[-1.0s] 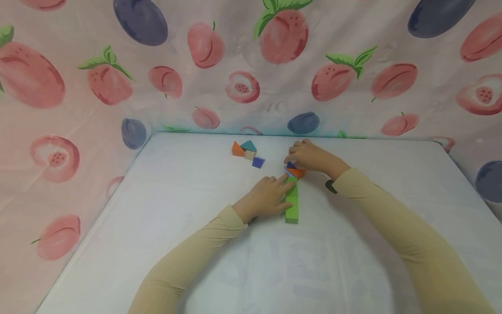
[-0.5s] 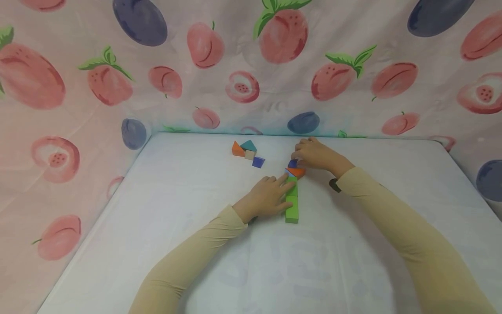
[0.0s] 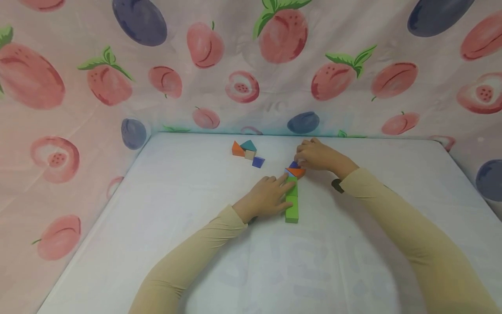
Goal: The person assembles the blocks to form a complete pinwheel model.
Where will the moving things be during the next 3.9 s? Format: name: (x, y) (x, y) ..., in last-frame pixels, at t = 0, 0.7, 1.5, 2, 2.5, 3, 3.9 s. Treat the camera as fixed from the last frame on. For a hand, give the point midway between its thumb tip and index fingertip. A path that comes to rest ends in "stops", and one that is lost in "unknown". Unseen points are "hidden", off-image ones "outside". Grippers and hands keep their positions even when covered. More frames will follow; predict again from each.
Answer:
right hand: (300, 165) (296, 164) (295, 163) (295, 165) (295, 165) (294, 166) (312, 151)

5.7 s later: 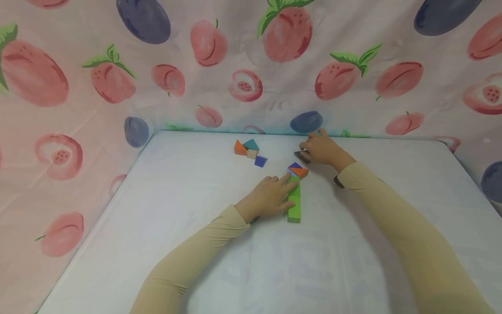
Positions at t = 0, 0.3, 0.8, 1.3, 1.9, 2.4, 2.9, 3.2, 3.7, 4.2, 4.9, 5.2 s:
dark gray triangular block: (301, 157) (305, 155) (307, 155) (294, 156) (291, 161) stops
right hand: (303, 153) (309, 151) (310, 151) (297, 154) (294, 160) (294, 161) (294, 161) (294, 161) (300, 161) (303, 166) stops

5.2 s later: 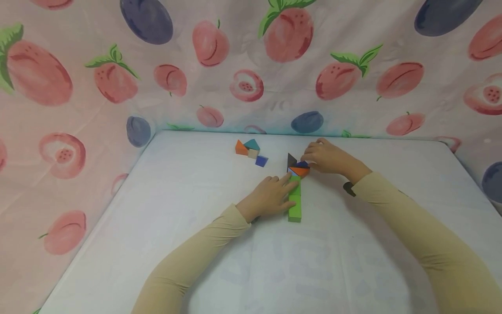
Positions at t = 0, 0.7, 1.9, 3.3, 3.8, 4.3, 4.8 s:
right hand: (306, 164) (312, 161) (309, 161) (298, 162) (295, 164) stops

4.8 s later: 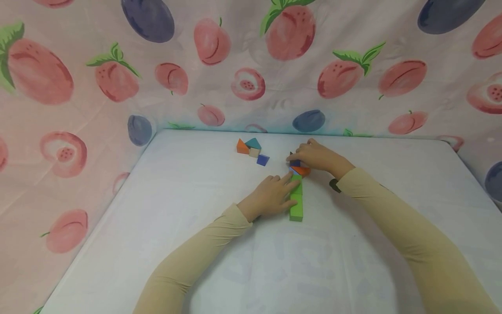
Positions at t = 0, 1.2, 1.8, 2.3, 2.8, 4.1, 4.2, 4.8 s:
small dark blue triangular block: (263, 160) (263, 160) (263, 160) (263, 160) (264, 162) (273, 162) (274, 161) (279, 162)
left hand: (300, 191) (300, 190) (296, 187) (285, 183) (264, 161) (274, 156) stops
right hand: (296, 163) (306, 169) (299, 190) (299, 196) stops

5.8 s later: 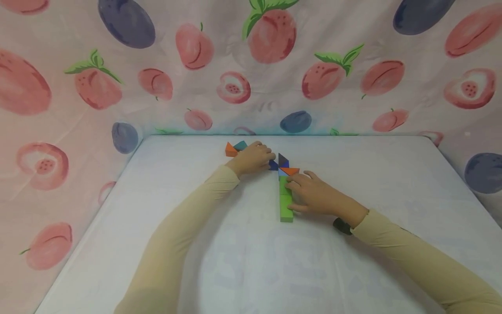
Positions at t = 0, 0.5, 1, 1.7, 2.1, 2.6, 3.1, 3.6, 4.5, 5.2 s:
orange triangular block: (231, 151) (231, 151) (231, 151) hidden hidden (233, 153) (232, 156) (233, 158) (248, 166) (255, 171)
left hand: (273, 163) (274, 163) (275, 163) (247, 147) (242, 147) (235, 150) (233, 154) (232, 157) (248, 169) (256, 167)

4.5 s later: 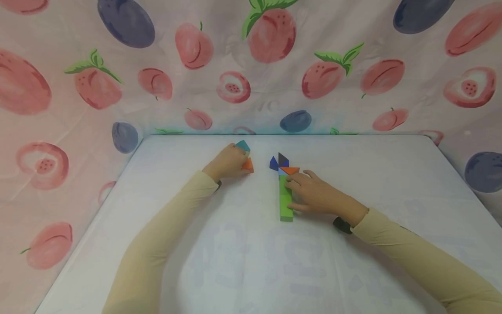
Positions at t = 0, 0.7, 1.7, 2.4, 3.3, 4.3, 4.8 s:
orange triangular block: (248, 166) (255, 171) (268, 172) stops
left hand: (248, 169) (256, 167) (270, 160) stops

